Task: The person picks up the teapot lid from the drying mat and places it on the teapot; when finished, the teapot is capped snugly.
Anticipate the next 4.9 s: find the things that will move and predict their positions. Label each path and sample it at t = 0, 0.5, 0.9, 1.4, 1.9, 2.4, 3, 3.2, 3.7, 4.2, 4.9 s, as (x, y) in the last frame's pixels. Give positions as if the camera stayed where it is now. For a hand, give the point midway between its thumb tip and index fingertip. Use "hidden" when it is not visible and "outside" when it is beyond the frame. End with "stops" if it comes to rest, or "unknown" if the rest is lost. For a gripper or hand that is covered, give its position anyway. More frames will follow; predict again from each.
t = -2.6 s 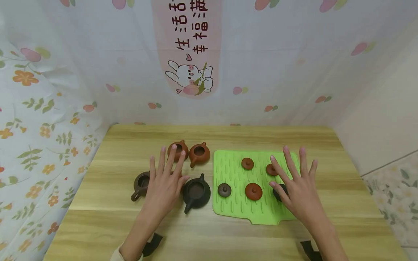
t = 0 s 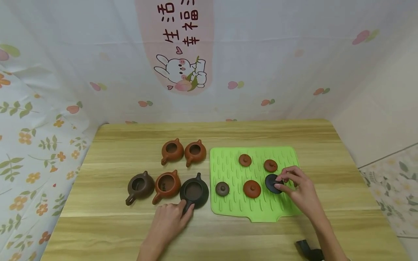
black teapot lid: (274, 183) (269, 182) (269, 184) (266, 183) (264, 185) (257, 184) (251, 187) (249, 187) (240, 190) (235, 191) (226, 192)
right hand: (278, 185) (274, 184) (273, 185) (271, 185) (267, 187) (260, 187) (254, 189) (252, 190) (243, 193) (237, 193) (228, 194)

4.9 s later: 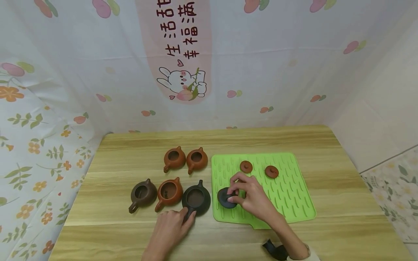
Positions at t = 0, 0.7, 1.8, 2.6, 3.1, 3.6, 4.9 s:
black teapot lid: (227, 197) (219, 198) (205, 197) (196, 197) stops
left hand: (192, 217) (192, 218) (192, 218) (192, 219) (192, 219) (192, 219) (163, 209)
right hand: (230, 200) (221, 200) (206, 197) (198, 198) (196, 198) (196, 199) (257, 198)

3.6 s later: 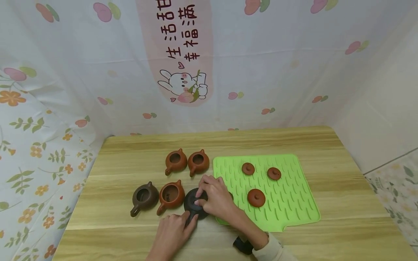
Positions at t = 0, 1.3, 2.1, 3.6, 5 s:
left hand: (194, 222) (164, 212) stops
right hand: (198, 201) (260, 200) (256, 199) (256, 197) (254, 195)

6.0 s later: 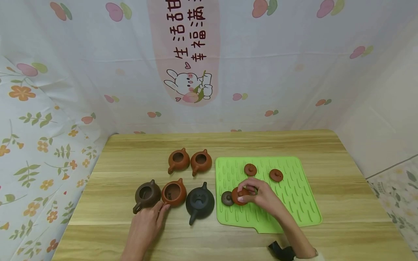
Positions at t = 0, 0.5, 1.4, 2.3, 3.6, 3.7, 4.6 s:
large red clay teapot lid: (240, 196) (232, 196) (220, 197) (208, 196) (189, 195) (187, 195) (171, 194)
right hand: (241, 197) (233, 197) (220, 198) (207, 196) (187, 196) (185, 196) (171, 194)

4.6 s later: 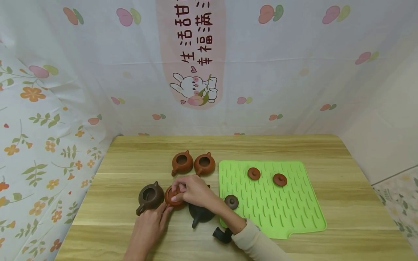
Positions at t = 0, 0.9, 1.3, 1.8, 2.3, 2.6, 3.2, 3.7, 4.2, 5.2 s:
small dark brown teapot lid: (231, 202) (231, 202) (231, 202) (231, 202) (231, 202) (231, 202) (232, 202) (230, 203) (230, 202) (216, 196)
left hand: (170, 212) (170, 213) (170, 213) (171, 213) (156, 204) (141, 198) (144, 211) stops
right hand: (174, 197) (173, 195) (174, 196) (176, 193) (225, 189) (231, 196) (231, 203) (231, 205) (231, 205) (217, 198)

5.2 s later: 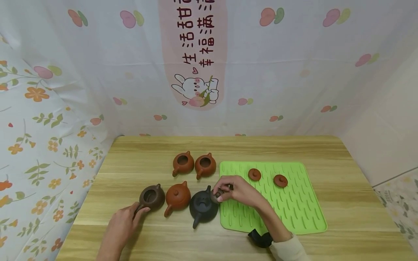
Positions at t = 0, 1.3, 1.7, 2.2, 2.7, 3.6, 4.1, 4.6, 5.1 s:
small dark brown teapot lid: (217, 196) (182, 196) (176, 195) (162, 192) (151, 194) (149, 194) (149, 194) (150, 194) hidden
left hand: (145, 213) (146, 212) (145, 213) (145, 213) (145, 213) (145, 213) (145, 214) (145, 213) (166, 183)
right hand: (218, 198) (183, 199) (175, 198) (162, 197) (149, 197) (146, 199) (148, 199) (151, 192) (253, 159)

